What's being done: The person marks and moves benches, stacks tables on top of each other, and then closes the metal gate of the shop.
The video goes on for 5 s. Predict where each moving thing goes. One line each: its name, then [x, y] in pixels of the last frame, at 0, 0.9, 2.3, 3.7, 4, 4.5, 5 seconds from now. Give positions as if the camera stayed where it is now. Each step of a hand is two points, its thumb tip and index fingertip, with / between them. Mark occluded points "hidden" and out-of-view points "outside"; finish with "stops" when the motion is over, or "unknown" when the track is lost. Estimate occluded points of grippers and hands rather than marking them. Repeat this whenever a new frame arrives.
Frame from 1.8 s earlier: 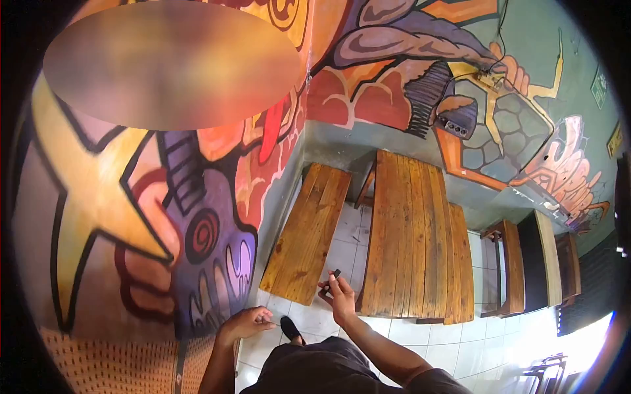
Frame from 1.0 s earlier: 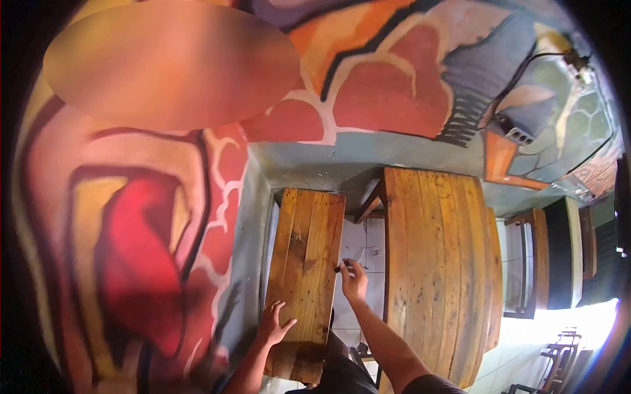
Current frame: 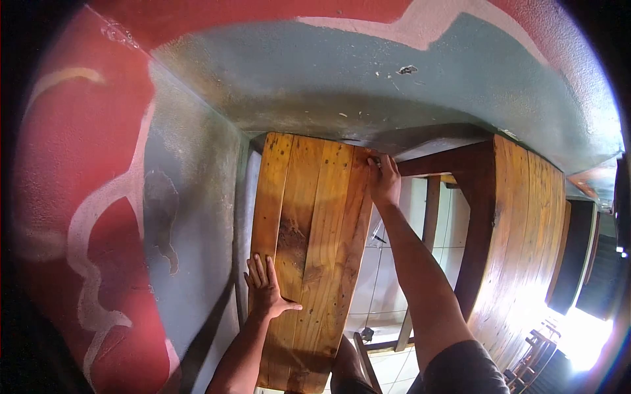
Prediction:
wide wooden bench with dark knots: [310, 256] [310, 256] [310, 256] [310, 256] [301, 261] [291, 256] [308, 281]
black marker: [375, 161] [344, 150] [358, 240] [357, 338] hidden hidden hidden
left hand: [299, 307]/[266, 257] [299, 306]/[267, 257] [315, 296]/[296, 263] [276, 331]/[258, 315] [269, 377]/[261, 369] [265, 377]/[266, 375] outside
right hand: [375, 160]/[377, 157] [344, 153]/[349, 146] [348, 234]/[357, 232] [362, 332]/[354, 337] [338, 391]/[338, 389] outside outside

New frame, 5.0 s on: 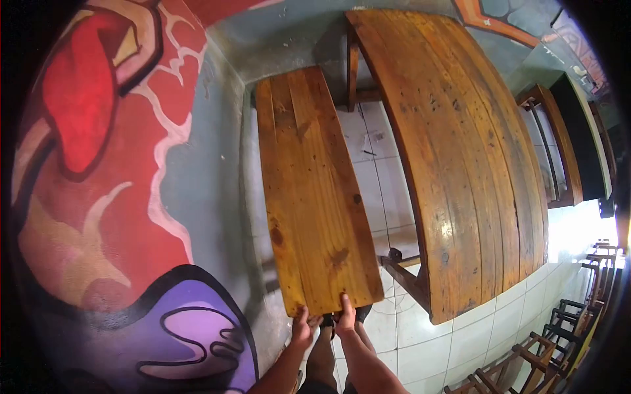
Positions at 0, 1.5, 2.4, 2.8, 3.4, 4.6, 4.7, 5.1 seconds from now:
wide wooden bench with dark knots: [314, 192] [343, 269] [354, 280] [419, 243] [430, 219] [503, 193] [508, 198] [492, 205]
left hand: [304, 307]/[309, 305] [284, 258]/[298, 256] [244, 335]/[269, 309] [440, 352]/[407, 262] [548, 191]/[473, 144] [597, 207]/[566, 161] [599, 227]/[606, 164] [504, 336]/[479, 317]
right hand: [346, 295]/[340, 298] outside outside outside [495, 374]/[473, 366] [570, 342]/[571, 333] [573, 335]/[575, 326] [588, 290]/[584, 284]

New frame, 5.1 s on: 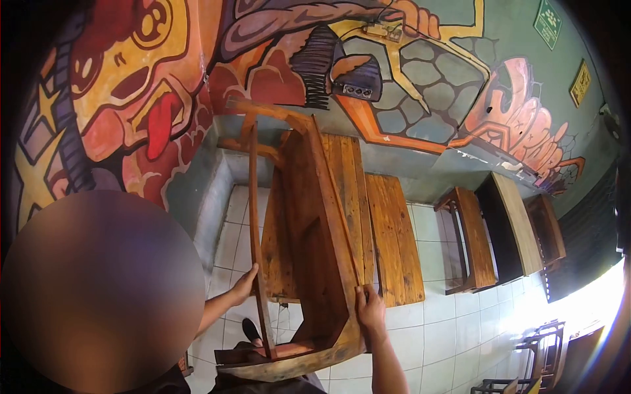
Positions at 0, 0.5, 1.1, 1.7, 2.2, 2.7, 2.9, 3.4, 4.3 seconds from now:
wide wooden bench with dark knots: [306, 241] [330, 235] [325, 244] [317, 241] [312, 223] [300, 200] [297, 194] [292, 197] [292, 197]
black marker: hidden hidden hidden hidden hidden hidden hidden [406, 346] [436, 366]
left hand: [257, 265]/[265, 276] [322, 259]/[308, 256] [252, 264]/[261, 274] [204, 326]/[247, 343] [212, 302]/[253, 323] [218, 250]/[252, 274] [227, 239]/[254, 262] [234, 337]/[234, 333] [380, 309]/[380, 305]
right hand: [359, 289]/[363, 290] [389, 356]/[379, 330] [328, 389]/[357, 369] [351, 371]/[353, 357] [365, 332]/[364, 317] [360, 273]/[356, 261] [357, 263]/[357, 253] [414, 343]/[404, 345] [432, 362]/[431, 370]

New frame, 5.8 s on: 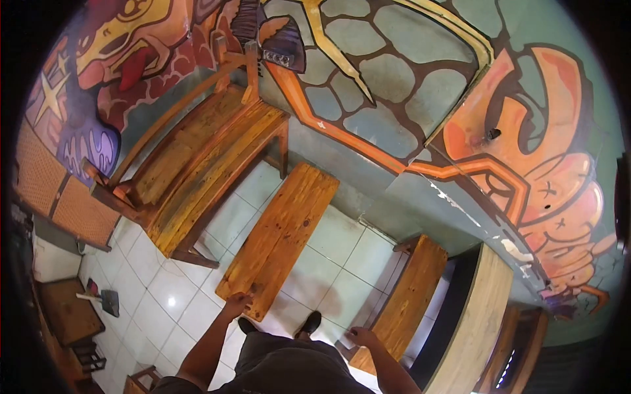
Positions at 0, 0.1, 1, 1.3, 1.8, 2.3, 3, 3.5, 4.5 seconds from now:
narrow wooden bench: [279, 239] [279, 239] [279, 239] [279, 239] [277, 240] [276, 234] [260, 229] [215, 187] [197, 160]
black marker: [349, 332] [362, 321] [307, 215] hidden hidden hidden hidden hidden hidden
left hand: [250, 293]/[248, 299] [260, 303]/[256, 307] [233, 295]/[230, 298] [241, 300]/[236, 306] [244, 298]/[245, 316] [240, 306]/[238, 323] [215, 334]/[207, 342] [147, 281]/[145, 301] [168, 211]/[154, 204]
right hand: [343, 336]/[349, 336] [358, 322]/[362, 322] [305, 212]/[307, 217] [318, 188]/[322, 187] [312, 175]/[322, 173] [310, 175]/[320, 168] [308, 148]/[309, 138] [274, 109]/[281, 105] [253, 95]/[261, 91]

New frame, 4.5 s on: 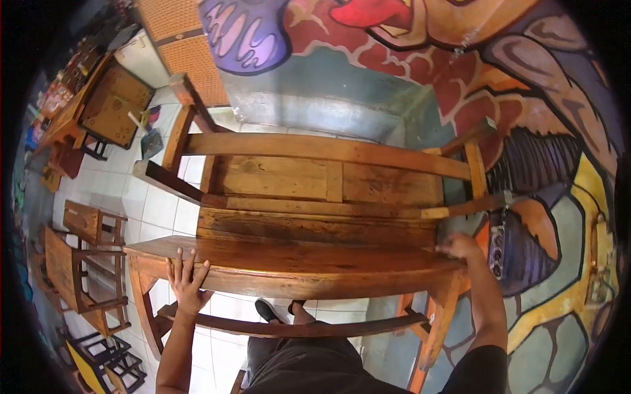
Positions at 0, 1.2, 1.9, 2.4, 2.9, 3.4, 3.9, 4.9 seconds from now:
narrow wooden bench: [301, 274] [258, 289] [234, 283] [181, 312] [177, 311] [182, 312] [217, 288] [210, 283]
left hand: [217, 286]/[208, 263] [210, 294]/[199, 270] [162, 344]/[153, 340] [156, 341]/[150, 340] stops
right hand: [436, 249]/[447, 245] [294, 343]/[304, 325] [283, 340]/[295, 320] [108, 263]/[117, 255] [117, 254]/[125, 247] [111, 255]/[120, 251] [277, 337]/[290, 334] [175, 320]/[184, 318]

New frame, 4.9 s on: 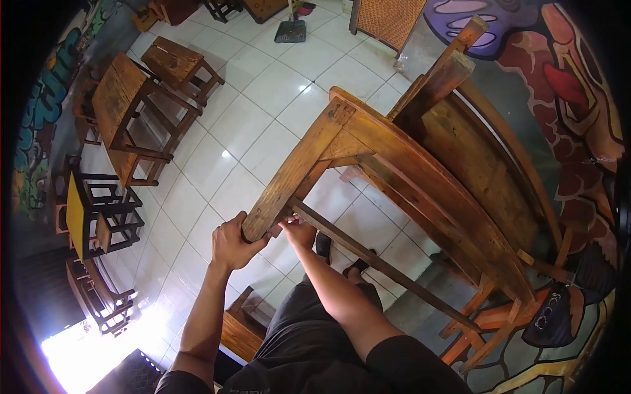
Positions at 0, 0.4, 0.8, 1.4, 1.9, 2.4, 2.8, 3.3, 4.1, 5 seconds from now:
narrow wooden bench: [419, 207] [420, 209] [422, 208] [418, 207] [442, 221] [470, 236] [469, 256] [442, 270] [475, 251] [481, 233]
black marker: hidden hidden hidden hidden [432, 318] [443, 319] [438, 333] [450, 332] [482, 301] [491, 291]
left hand: [267, 237]/[248, 229] [267, 237]/[249, 229] [267, 236]/[250, 228] [268, 236]/[251, 228] [265, 234]/[253, 214] [258, 208]/[245, 196] [280, 149]/[236, 141] [271, 137]/[264, 137] [207, 127]/[237, 116] [273, 112]/[293, 111]
right hand: [276, 215]/[287, 218] [300, 219]/[307, 220] [325, 228]/[333, 230] [361, 261]/[364, 259] [458, 332]/[445, 309] [468, 320]/[455, 314] [469, 331]/[456, 323] [481, 321]/[470, 318] [497, 297]/[493, 296] [508, 288]/[504, 286]

